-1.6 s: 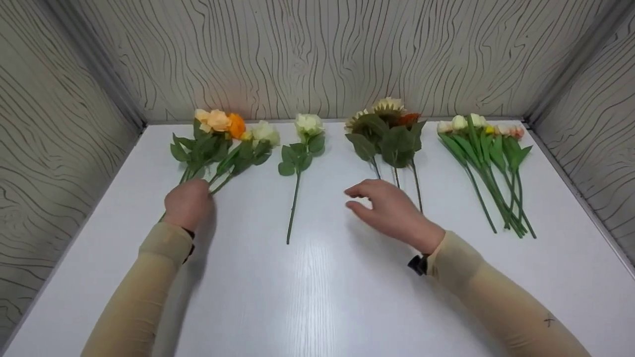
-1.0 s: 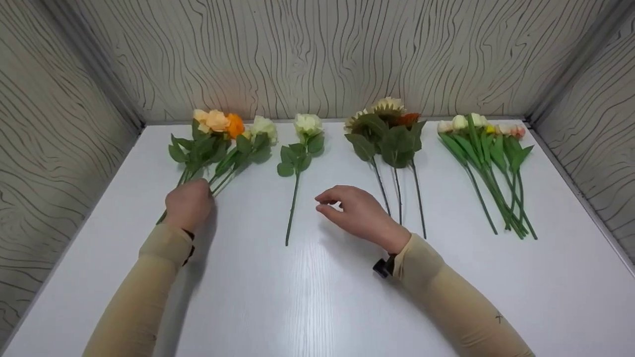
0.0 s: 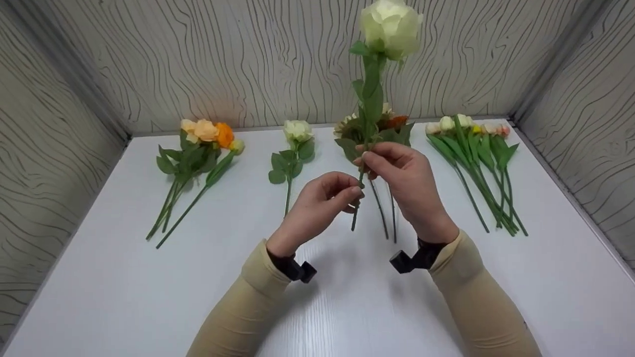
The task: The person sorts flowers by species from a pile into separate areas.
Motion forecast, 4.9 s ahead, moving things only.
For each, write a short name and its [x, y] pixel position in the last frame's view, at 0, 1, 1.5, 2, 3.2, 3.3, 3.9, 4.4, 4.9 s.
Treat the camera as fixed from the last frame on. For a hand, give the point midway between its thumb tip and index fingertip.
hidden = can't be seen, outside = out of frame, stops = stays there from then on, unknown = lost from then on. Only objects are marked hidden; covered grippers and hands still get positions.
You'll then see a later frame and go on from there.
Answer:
white rose: [370, 117] [336, 147] [307, 170] [295, 171] stops
yellow tulip: [204, 189] [204, 189] [204, 189] [204, 189] [211, 192] [212, 191] [231, 155] [385, 153] [372, 160]
left hand: [367, 198] [335, 228] [300, 238] [278, 234] [196, 223] [198, 224] [241, 196] [374, 205] [380, 218]
right hand: [370, 161] [342, 176] [315, 191] [303, 193] [382, 200] [384, 199] [386, 193] [382, 172] [378, 180]

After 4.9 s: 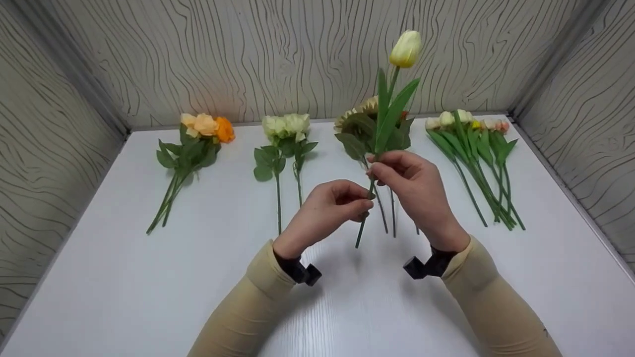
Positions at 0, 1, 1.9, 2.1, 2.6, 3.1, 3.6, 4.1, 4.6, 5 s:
yellow tulip: [379, 149] [498, 156] [491, 166] stops
orange rose: [195, 164] [195, 164] [195, 164] [195, 164] [195, 164] [196, 164] [201, 166] [297, 129] [376, 124] [367, 128]
left hand: [380, 211] [425, 248] [388, 237] [336, 214] [188, 199] [179, 210] [189, 205] [292, 186] [377, 194] [375, 200]
right hand: [379, 173] [496, 165] [493, 153] [460, 153] [344, 210] [304, 229] [313, 220] [338, 178] [380, 150] [375, 153]

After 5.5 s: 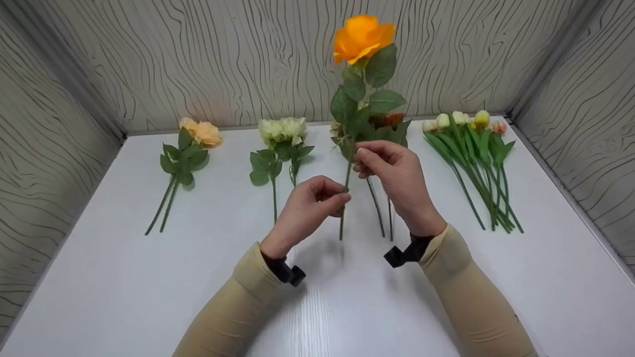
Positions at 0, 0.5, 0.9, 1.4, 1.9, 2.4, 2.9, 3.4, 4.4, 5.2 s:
orange rose: [353, 134] [279, 164] [282, 168] stops
peach rose: [180, 170] [180, 170] [180, 170] [180, 170] [180, 170] [180, 170] [189, 180] [183, 183] [183, 167] [182, 170]
round peach rose: [184, 171] [184, 171] [184, 171] [184, 171] [184, 171] [188, 171] [196, 179] [192, 184] [198, 171] [201, 169]
left hand: [354, 204] [289, 208] [284, 212] [191, 209] [172, 217] [178, 216] [188, 221] [182, 225] [177, 213] [187, 210]
right hand: [366, 158] [350, 171] [344, 177] [301, 218] [298, 226] [315, 219] [331, 215] stops

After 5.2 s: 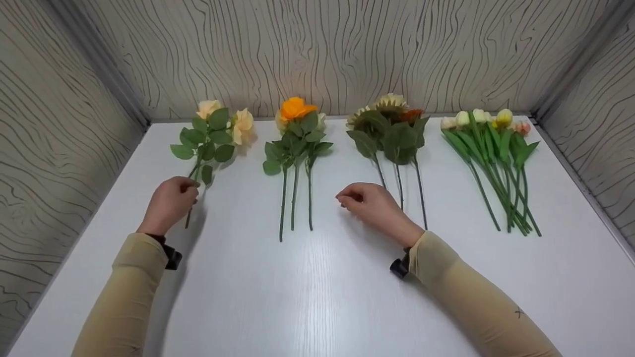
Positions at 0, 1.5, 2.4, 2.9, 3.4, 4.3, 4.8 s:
peach rose: [200, 157] [349, 110] [391, 119] [337, 135] [310, 164] stops
round peach rose: [218, 157] [214, 173] stops
left hand: [204, 196] [348, 179] [382, 196] [339, 194] [312, 209] [200, 197] [182, 212]
right hand: [346, 207] [373, 158] [391, 148] [386, 148] [371, 159] [329, 200] [296, 212]

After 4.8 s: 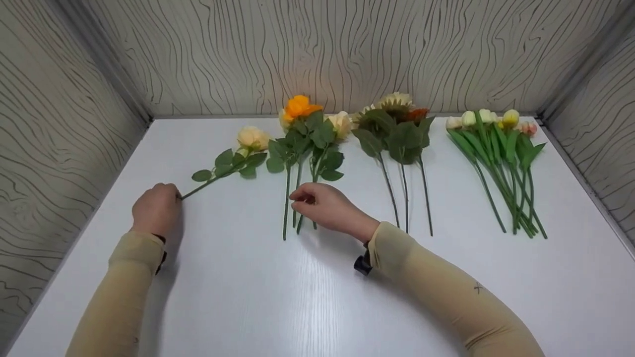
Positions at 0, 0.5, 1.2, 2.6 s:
round peach rose: [220, 174] [209, 166] [393, 112] [301, 149]
left hand: [185, 209] [197, 211] [372, 191] [303, 198]
right hand: [300, 211] [324, 207] [389, 156] [387, 155]

